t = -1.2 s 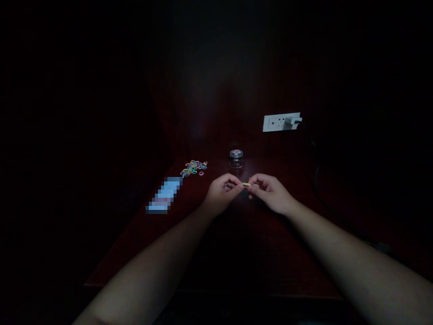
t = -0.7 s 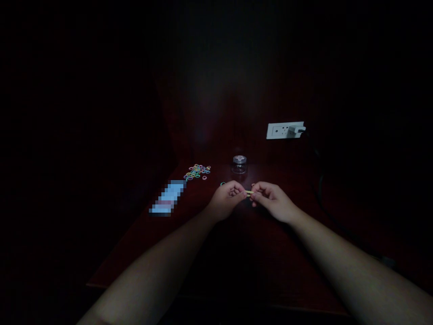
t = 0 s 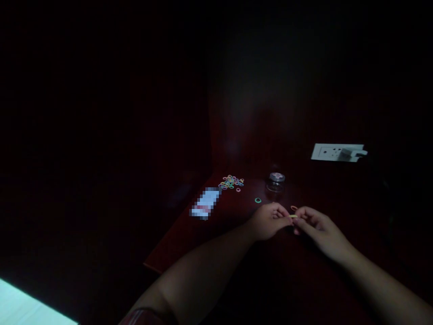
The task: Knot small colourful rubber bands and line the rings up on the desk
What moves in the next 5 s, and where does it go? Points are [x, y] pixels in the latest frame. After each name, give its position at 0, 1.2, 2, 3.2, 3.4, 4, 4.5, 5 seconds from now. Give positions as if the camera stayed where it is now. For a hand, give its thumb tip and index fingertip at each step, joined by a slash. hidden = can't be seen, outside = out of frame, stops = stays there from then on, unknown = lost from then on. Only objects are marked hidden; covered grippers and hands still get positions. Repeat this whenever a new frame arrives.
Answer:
left hand: [297, 222]/[291, 220] [295, 223]/[291, 221] [292, 219]/[290, 220] [294, 218]/[290, 216] [297, 222]/[291, 215] stops
right hand: [292, 220]/[295, 224] [291, 222]/[295, 226] [290, 223]/[295, 228] [295, 218]/[297, 221] [297, 216]/[299, 218] [295, 218]/[295, 220] [300, 216]/[301, 220] [299, 215]/[296, 219]

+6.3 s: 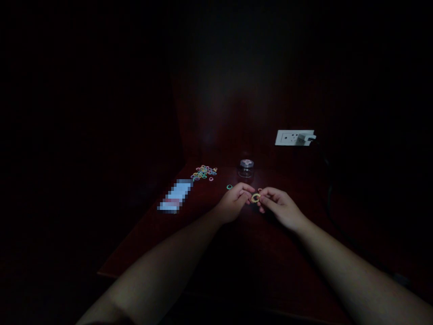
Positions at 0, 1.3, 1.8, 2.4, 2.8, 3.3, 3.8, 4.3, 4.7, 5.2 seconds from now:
left hand: [251, 194]/[255, 192] [258, 201]/[256, 200] [255, 195]/[252, 194] [254, 196]/[252, 196] [254, 197]/[252, 197] [253, 196]/[251, 195] [253, 194]/[250, 193] [254, 195]/[251, 195] [254, 195]/[252, 193] [257, 199]/[256, 194]

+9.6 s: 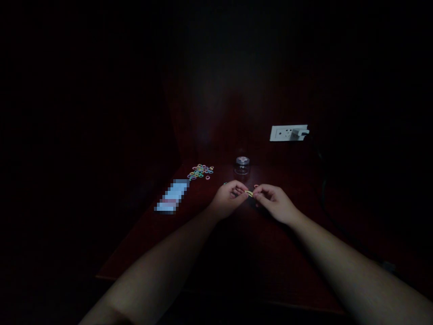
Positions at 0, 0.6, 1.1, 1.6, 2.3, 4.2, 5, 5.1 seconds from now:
yellow rubber band: [250, 194] [251, 194] [251, 195] [250, 200] [281, 189] stops
left hand: [250, 194]/[248, 191] [252, 196]/[248, 195] [252, 198]/[248, 197] [252, 207]/[246, 205] [251, 210]/[245, 209] [213, 178]/[214, 176] [213, 168]/[210, 167] [219, 171]/[217, 170]
right hand: [253, 194]/[253, 198] [253, 193]/[255, 198] [252, 195]/[254, 201] [251, 199]/[253, 200] [284, 187]/[284, 189] [253, 210]/[257, 214] stops

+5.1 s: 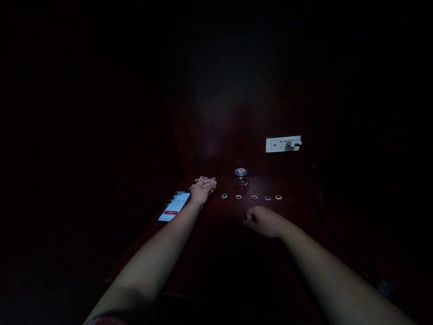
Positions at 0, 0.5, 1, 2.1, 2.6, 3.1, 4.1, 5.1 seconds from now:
left hand: [216, 183]/[215, 182] [244, 207]/[241, 206] [242, 210]/[241, 210] [241, 207]/[240, 207] [243, 209]/[241, 204] [241, 205]/[240, 208] [241, 208]/[240, 210] [240, 206]/[240, 201]
right hand: [245, 222]/[251, 225] [241, 211]/[246, 212] [243, 208]/[248, 210] [242, 209]/[242, 204] [243, 206]/[243, 206] [243, 205]/[243, 206] [243, 205]/[245, 208] [243, 206]/[245, 210]

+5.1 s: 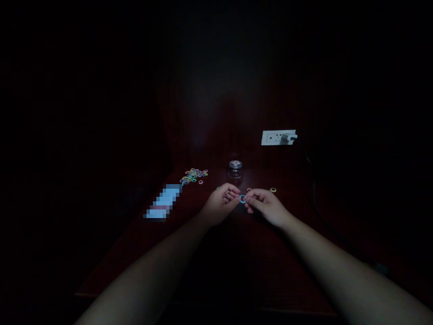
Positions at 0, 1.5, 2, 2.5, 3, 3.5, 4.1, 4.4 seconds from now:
left hand: [241, 199]/[239, 193] [243, 202]/[243, 203] [245, 204]/[243, 204] [244, 203]/[241, 202] [242, 201]/[240, 201] [242, 205]/[243, 200] stops

